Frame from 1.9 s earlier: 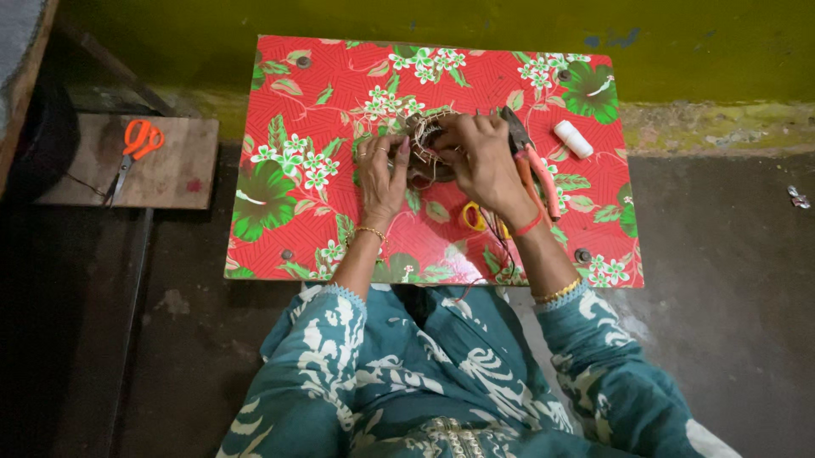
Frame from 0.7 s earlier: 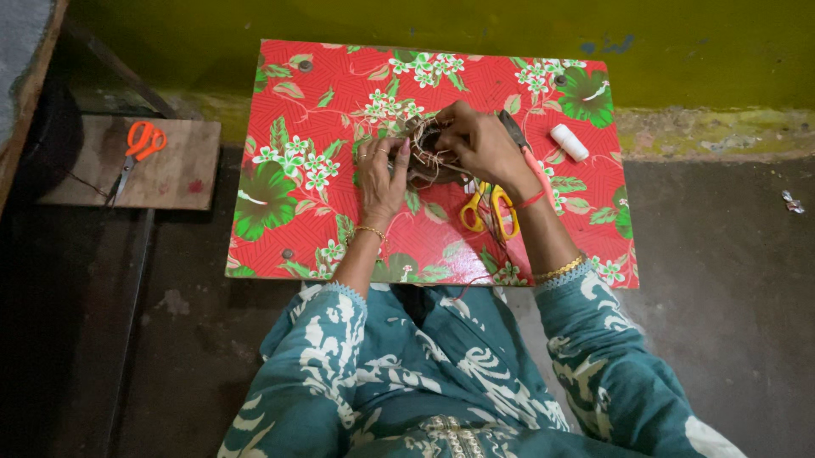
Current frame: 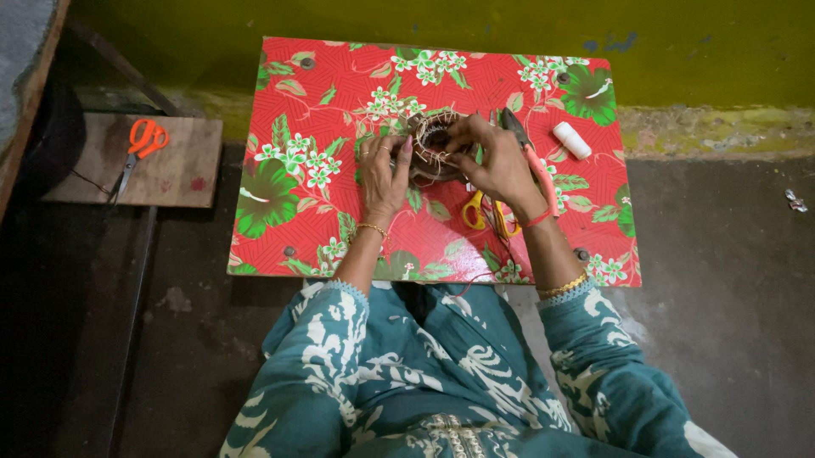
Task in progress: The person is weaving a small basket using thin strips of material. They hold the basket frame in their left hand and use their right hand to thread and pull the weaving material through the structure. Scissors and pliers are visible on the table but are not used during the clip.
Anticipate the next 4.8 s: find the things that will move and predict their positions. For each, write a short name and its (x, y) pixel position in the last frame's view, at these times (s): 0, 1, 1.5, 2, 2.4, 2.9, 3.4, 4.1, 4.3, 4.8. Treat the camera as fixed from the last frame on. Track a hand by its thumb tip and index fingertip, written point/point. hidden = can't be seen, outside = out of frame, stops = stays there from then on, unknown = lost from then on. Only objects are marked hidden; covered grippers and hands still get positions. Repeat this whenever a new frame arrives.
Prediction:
small round woven basket frame: (432, 145) (431, 147) (434, 146) (435, 143) (446, 147) (435, 171) stops
beige weaving string: (430, 140) (430, 133) (433, 131) (428, 126) (430, 120) (433, 129) (432, 135) (424, 152) (422, 142) (441, 114)
left hand: (411, 142)/(403, 144) (412, 142)/(403, 144) (407, 140)/(402, 135) (405, 139)/(391, 124) (442, 143)/(430, 141) (433, 107)/(429, 124) (434, 88)/(438, 107) (412, 91)/(425, 96) (417, 67)/(431, 63) (428, 107)/(439, 120)
right hand: (459, 158)/(455, 134) (452, 141)/(449, 116) (448, 137)/(444, 108) (441, 132)/(439, 108) (443, 122)/(445, 105) (448, 127)/(451, 114) (430, 149)/(431, 154) (428, 145)/(418, 141) (436, 140)/(431, 149) (518, 29)/(506, 17)

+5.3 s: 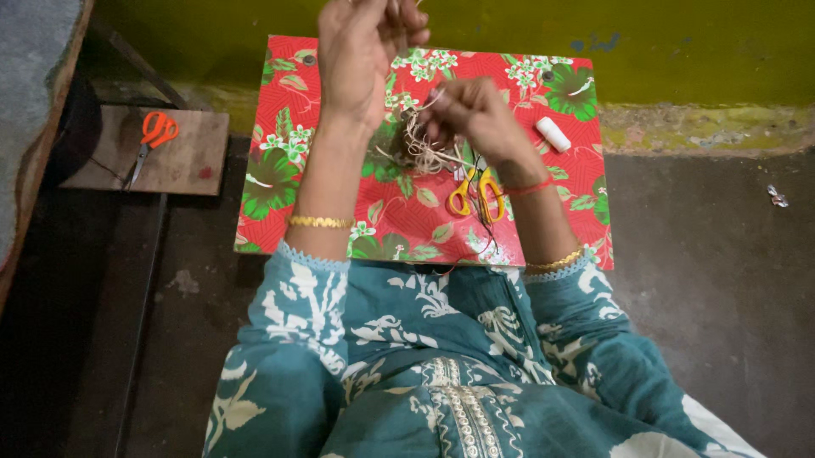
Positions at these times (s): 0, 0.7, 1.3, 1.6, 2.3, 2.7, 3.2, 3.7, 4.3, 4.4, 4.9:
beige weaving string: (416, 130) (415, 123) (434, 88) (424, 99) (431, 78) (404, 105) (349, 115) (360, 153) (417, 145) (433, 112) (424, 116)
left hand: outside/(398, 7) (389, 2)/(417, 27) (436, 101)/(442, 87) (399, 53)/(421, 74) (443, 113)/(438, 85) (373, 53)/(395, 71) (285, 74)/(315, 88) (314, 111)/(320, 112) (434, 105)/(408, 99) (447, 122)/(429, 105) (420, 100)/(414, 103)
right hand: (431, 98)/(426, 121) (425, 132)/(422, 122) (450, 17)/(436, 52) (459, 53)/(461, 24) (443, 27)/(434, 48) (430, 126)/(419, 102) (452, 74)/(448, 84) (488, 130)/(492, 118) (513, 126)/(508, 122) stops

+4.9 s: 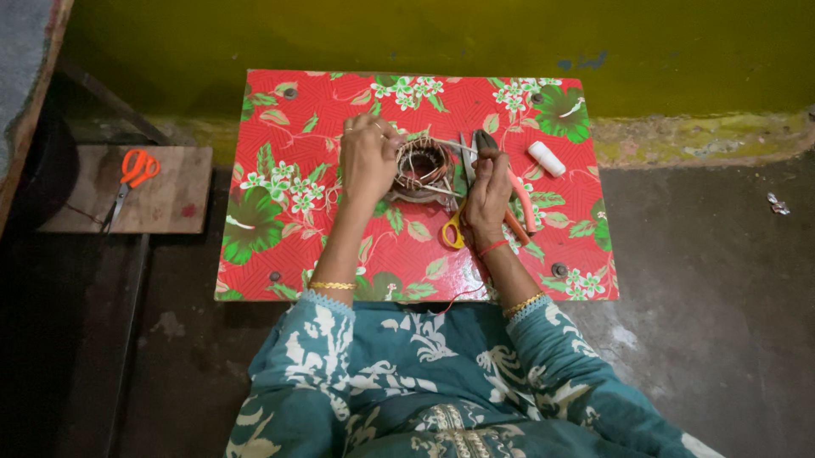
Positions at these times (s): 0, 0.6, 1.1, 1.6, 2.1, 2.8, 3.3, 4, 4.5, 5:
beige weaving string: (402, 150) (398, 155) (369, 171) (367, 172) (367, 173) (360, 171) (362, 172) (358, 174) (368, 173) (371, 174)
left hand: (398, 134)/(392, 138) (395, 150)/(390, 154) (357, 136)/(359, 128) (349, 156)/(330, 144) (377, 180)/(365, 170) (392, 191)/(389, 184) (396, 198)/(390, 189) (417, 182)/(410, 188) (418, 184)/(418, 190) (418, 201)/(416, 178)
right hand: (488, 157)/(483, 156) (486, 157)/(479, 161) (426, 184)/(439, 177) (419, 186)/(430, 180) (420, 187)/(428, 181) (423, 195)/(436, 182) (419, 188)/(431, 184) (438, 187)/(444, 174) (425, 188)/(429, 182) (421, 192)/(427, 197)

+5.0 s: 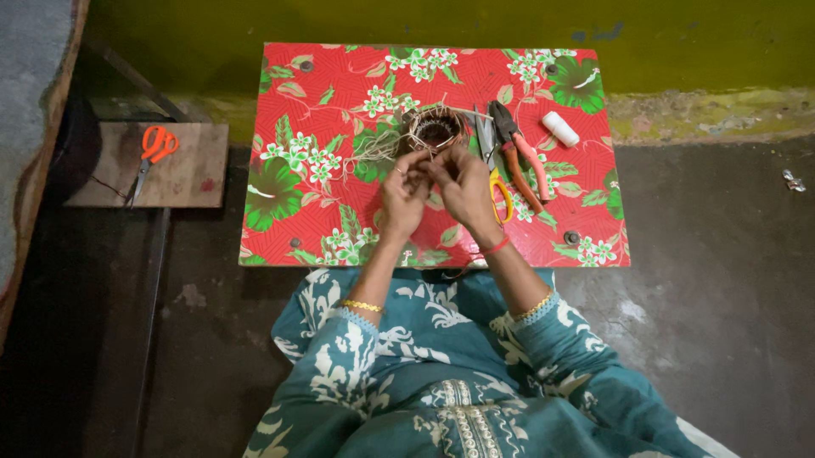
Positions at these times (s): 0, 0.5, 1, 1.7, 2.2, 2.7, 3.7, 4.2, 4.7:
beige weaving string: (381, 148) (377, 154) (374, 155) (384, 171) (398, 167) (395, 169) (400, 167) (413, 170) (366, 150)
left hand: (429, 176)/(427, 151) (424, 169)/(426, 158) (425, 164)/(420, 171) (404, 203)/(421, 193) (426, 204)/(438, 210) (413, 214)/(435, 187) (463, 255)/(459, 239) (408, 165)/(397, 151) (313, 136)/(312, 130)
right hand: (431, 166)/(438, 171) (430, 166)/(430, 167) (434, 177)/(432, 161) (413, 210)/(422, 213) (450, 197)/(435, 171) (432, 222)/(433, 217) (435, 170)/(433, 178) stops

